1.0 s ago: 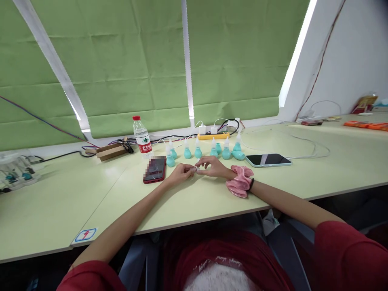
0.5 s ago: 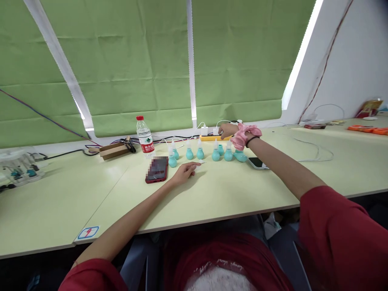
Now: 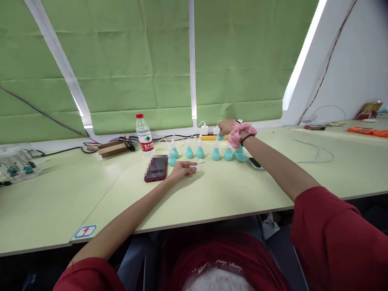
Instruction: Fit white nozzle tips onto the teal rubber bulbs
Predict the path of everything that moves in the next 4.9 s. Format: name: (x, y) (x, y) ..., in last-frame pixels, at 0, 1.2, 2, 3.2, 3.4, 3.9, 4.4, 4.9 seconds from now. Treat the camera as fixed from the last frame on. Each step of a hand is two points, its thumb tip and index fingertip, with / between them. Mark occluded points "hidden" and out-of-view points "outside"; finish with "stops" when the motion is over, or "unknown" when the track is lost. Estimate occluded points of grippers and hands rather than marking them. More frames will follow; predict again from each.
teal rubber bulb: (220, 136) (197, 167) (191, 169) (195, 173) (193, 169) (190, 169) (185, 171) (185, 174)
right hand: (217, 129)/(222, 129) (198, 165)/(196, 160) (199, 167)/(201, 166) unknown

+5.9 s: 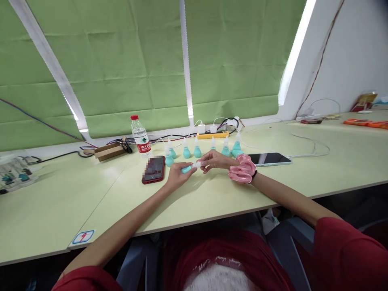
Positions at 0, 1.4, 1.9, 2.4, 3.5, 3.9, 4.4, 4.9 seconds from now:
teal rubber bulb: (187, 169) (191, 162) (189, 157) stops
teal rubber bulb: (169, 160) (169, 160) (170, 157) (170, 162) (198, 168) stops
white nozzle tip: (198, 164) (193, 151) (189, 147) hidden (188, 148) stops
white nozzle tip: (167, 150) (167, 150) (168, 150) (168, 150) (189, 166) (186, 169) (191, 167) (191, 169)
left hand: (196, 168)/(195, 167) (189, 160)/(186, 149) (174, 154)/(174, 145) (170, 152)/(171, 147) (193, 169)/(190, 167) (188, 171)/(186, 168) (192, 169)/(195, 166) (192, 168)/(192, 170)
right hand: (203, 165)/(198, 166) (191, 143)/(198, 150) (185, 143)/(191, 148) (187, 149)/(189, 148) (193, 170)/(194, 168) (196, 170)/(195, 166) (194, 170)/(194, 168) (194, 171)/(193, 169)

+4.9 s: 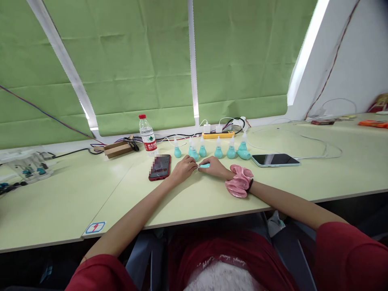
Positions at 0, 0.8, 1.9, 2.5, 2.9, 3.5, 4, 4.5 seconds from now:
teal rubber bulb: (205, 166) (207, 169) (205, 165) (201, 170) (201, 169) (209, 158) (205, 160) (204, 161)
left hand: (197, 167)/(197, 168) (194, 163)/(194, 164) (185, 165)/(189, 165) (194, 161)/(188, 174) (197, 161)/(188, 168) (190, 157)/(187, 164) (196, 169)/(197, 164) (195, 168)/(196, 165)
right hand: (200, 169)/(198, 168) (198, 165)/(201, 169) (198, 169)/(198, 166) (194, 174)/(199, 177) (195, 172)/(199, 176) (202, 156)/(204, 160) (204, 157)/(204, 153) (211, 148)/(213, 139)

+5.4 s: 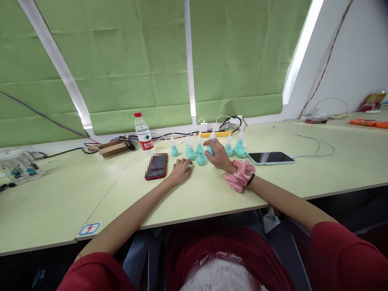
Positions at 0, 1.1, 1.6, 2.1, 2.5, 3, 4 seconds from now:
teal rubber bulb: (210, 150) (203, 160) (203, 162) (204, 162) (205, 159) (202, 162) (201, 168)
white nozzle tip: (213, 136) (194, 152) (193, 159) (194, 159) (191, 162) (190, 163) (194, 159)
left hand: (191, 168)/(192, 165) (191, 168)/(197, 166) (188, 163)/(191, 165) (191, 157)/(192, 163) (193, 164)/(193, 162) (190, 167)/(192, 163) (193, 161)/(193, 163)
right hand: (208, 152)/(203, 146) (201, 164)/(198, 153) (201, 165)/(199, 162) (197, 163)/(198, 164) (199, 159)/(201, 158) (196, 163)/(197, 162) (195, 162)/(195, 164)

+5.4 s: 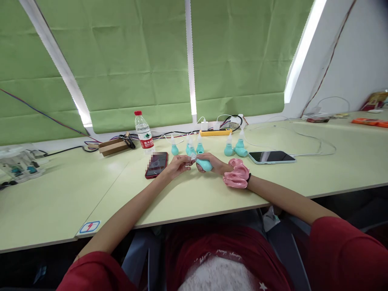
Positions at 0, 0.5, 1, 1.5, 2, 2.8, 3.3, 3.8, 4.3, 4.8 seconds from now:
teal rubber bulb: (206, 165) (206, 166) (201, 165) (199, 165) (214, 147) (211, 154) stops
teal rubber bulb: (229, 150) (229, 150) (229, 150) (229, 150) (229, 150) (227, 148) (226, 147) (220, 142) (201, 168) (204, 164)
white nozzle tip: (230, 139) (230, 139) (230, 139) (230, 139) (230, 139) (227, 138) (225, 137) (218, 132) (193, 165) (195, 160)
left hand: (191, 159)/(189, 163) (190, 166)/(191, 168) (193, 160)/(191, 167) (191, 157)/(185, 165) (194, 165)/(190, 164) (190, 165)/(192, 164) (195, 167)/(194, 166) (192, 165)/(192, 163) (192, 157)/(187, 170) (192, 161)/(188, 163)
right hand: (197, 156)/(198, 164) (198, 158)/(196, 163) (196, 170)/(195, 169) (192, 169)/(197, 172) (211, 142)/(211, 149) (219, 140)/(222, 132) (227, 149)/(227, 145) (215, 140)/(216, 129) (194, 170)/(193, 166) (196, 165)/(197, 164)

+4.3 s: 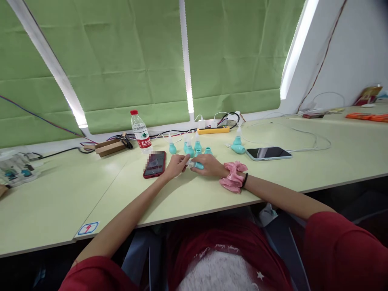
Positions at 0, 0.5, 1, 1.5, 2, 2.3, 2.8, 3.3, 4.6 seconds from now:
white nozzle tip: (190, 163) (193, 159) (190, 163) (194, 156) stops
left hand: (190, 156)/(185, 168) (190, 159)/(186, 161) (183, 155)/(187, 155) (194, 158)/(193, 162) (194, 157)/(193, 162) (195, 156)/(195, 160) (193, 159)/(194, 158) (194, 159)/(193, 158) (191, 160)/(193, 161)
right hand: (192, 168)/(191, 165) (193, 163)/(194, 163) (193, 165)/(195, 166) (196, 156)/(197, 162) (195, 157)/(196, 162) (195, 155)/(196, 160) (195, 156)/(197, 161) (197, 153)/(196, 161) (195, 156)/(196, 163)

